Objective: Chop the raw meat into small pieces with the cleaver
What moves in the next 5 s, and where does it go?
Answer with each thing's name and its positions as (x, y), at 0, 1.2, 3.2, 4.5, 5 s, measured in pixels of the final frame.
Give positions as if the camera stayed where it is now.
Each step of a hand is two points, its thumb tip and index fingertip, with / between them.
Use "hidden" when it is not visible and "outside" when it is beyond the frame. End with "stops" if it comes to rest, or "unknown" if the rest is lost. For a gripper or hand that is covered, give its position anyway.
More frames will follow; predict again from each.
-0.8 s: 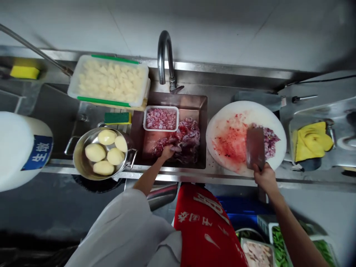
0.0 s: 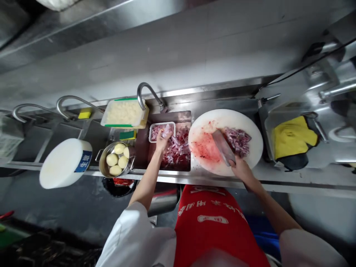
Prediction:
steel cleaver: (224, 147) (236, 141) (208, 121) (234, 141) (216, 126)
strip of raw meat: (166, 133) (217, 150) (211, 148) (209, 144) (200, 148)
left hand: (171, 132)/(166, 132) (218, 155)/(210, 148) (211, 153)/(212, 153) (200, 149)/(198, 140) (190, 157)/(189, 153)
right hand: (231, 161)/(231, 160) (244, 156)/(243, 155) (216, 140)/(220, 137) (240, 156)/(242, 154) (222, 144)/(225, 142)

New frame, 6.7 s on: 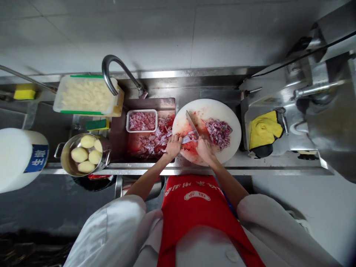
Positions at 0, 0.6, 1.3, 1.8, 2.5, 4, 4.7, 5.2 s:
steel cleaver: (193, 125) (205, 130) (219, 126) (220, 133) (193, 132) (200, 137) (207, 138) (211, 136)
strip of raw meat: (189, 138) (188, 141) (189, 141) (202, 134) (186, 143) (190, 141) (190, 139) (194, 140)
left hand: (181, 143)/(181, 140) (182, 144)/(182, 142) (182, 144)/(182, 142) (199, 139)/(197, 134) (182, 148)/(183, 147) (188, 146)/(191, 145) (192, 139)/(193, 142) (193, 145)/(193, 142)
right hand: (199, 142)/(199, 139) (213, 144)/(214, 141) (224, 140)/(226, 139) (227, 147)/(227, 146) (200, 149)/(201, 147) (205, 154)/(207, 152) (214, 152)/(216, 148) (215, 150)/(217, 148)

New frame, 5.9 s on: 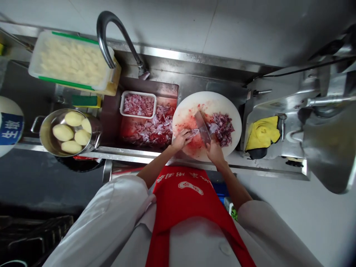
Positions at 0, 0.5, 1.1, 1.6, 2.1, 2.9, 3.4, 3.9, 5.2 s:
steel cleaver: (203, 128) (198, 135) (197, 130) (195, 125) (194, 121) (190, 123) (196, 113) (204, 129) (202, 115)
left hand: (192, 137)/(194, 135) (193, 137)/(194, 136) (189, 138)/(191, 136) (182, 135)/(183, 135) (178, 136)/(179, 136) (192, 139)/(194, 137) (187, 137)/(193, 134) (189, 143)/(187, 134) (190, 141)/(192, 140)
right hand: (207, 144)/(209, 140) (203, 151)/(204, 149) (203, 147)/(204, 145) (201, 143)/(203, 141) (199, 140)/(201, 139) (196, 143)/(197, 139) (199, 128)/(200, 126) (207, 147)/(207, 146) (203, 135)/(204, 133)

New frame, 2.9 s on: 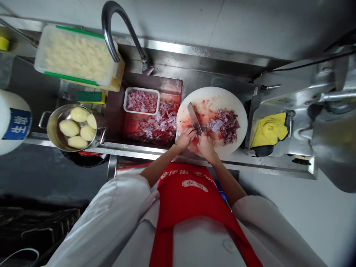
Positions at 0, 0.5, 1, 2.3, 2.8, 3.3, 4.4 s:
steel cleaver: (195, 119) (201, 110) (209, 126) (207, 112) (245, 144) (209, 132) (203, 114)
left hand: (196, 136)/(198, 134) (192, 134)/(198, 131) (194, 140)/(192, 131) (194, 138)/(196, 137) (219, 126)/(215, 125) unknown
right hand: (200, 140)/(201, 137) (204, 125)/(205, 123) (212, 144)/(211, 143) (208, 132)/(209, 130) (238, 162)/(237, 161) (212, 149)/(212, 147) (203, 138)/(204, 137)

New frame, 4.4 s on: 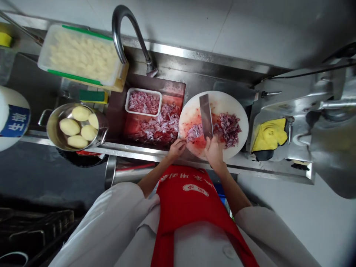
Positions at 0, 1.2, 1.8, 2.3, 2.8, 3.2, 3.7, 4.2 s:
steel cleaver: (206, 116) (232, 140) (213, 135) (206, 133) (199, 126) (200, 123) (195, 128) (221, 114)
strip of raw meat: (194, 133) (199, 134) (199, 136) (199, 137) (198, 141) (200, 140) (196, 143) (201, 136)
left hand: (187, 144)/(188, 144) (197, 136)/(202, 131) (200, 144)/(202, 141) (191, 142)/(188, 137) (201, 141)/(198, 130) (201, 141)/(197, 130) (198, 144)/(195, 134) (202, 143)/(199, 131)
right hand: (206, 140)/(208, 139) (228, 157)/(228, 157) (215, 153)/(215, 152) (211, 151)/(212, 152) (204, 144)/(206, 142) (207, 143)/(208, 140) (200, 144)/(201, 142) (221, 133)/(221, 130)

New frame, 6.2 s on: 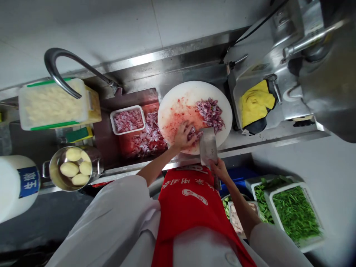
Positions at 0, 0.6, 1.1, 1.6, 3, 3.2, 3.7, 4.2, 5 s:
steel cleaver: (208, 146) (143, 125) (184, 134) (189, 137) (182, 107) stops
strip of raw meat: (192, 133) (123, 120) hidden hidden hidden hidden hidden hidden hidden
strip of raw meat: hidden hidden hidden (141, 135) (183, 129) (185, 128) (184, 128) (183, 130) (180, 133)
left hand: (195, 136)/(193, 124) (124, 116)/(125, 113) unknown
right hand: (208, 160)/(211, 163) (155, 140)/(155, 141) (183, 150)/(187, 153) (192, 152)/(196, 153) (190, 124)/(194, 123) (191, 122)/(194, 121) (191, 124)/(195, 120) (189, 124)/(195, 120) (191, 121)/(194, 118)

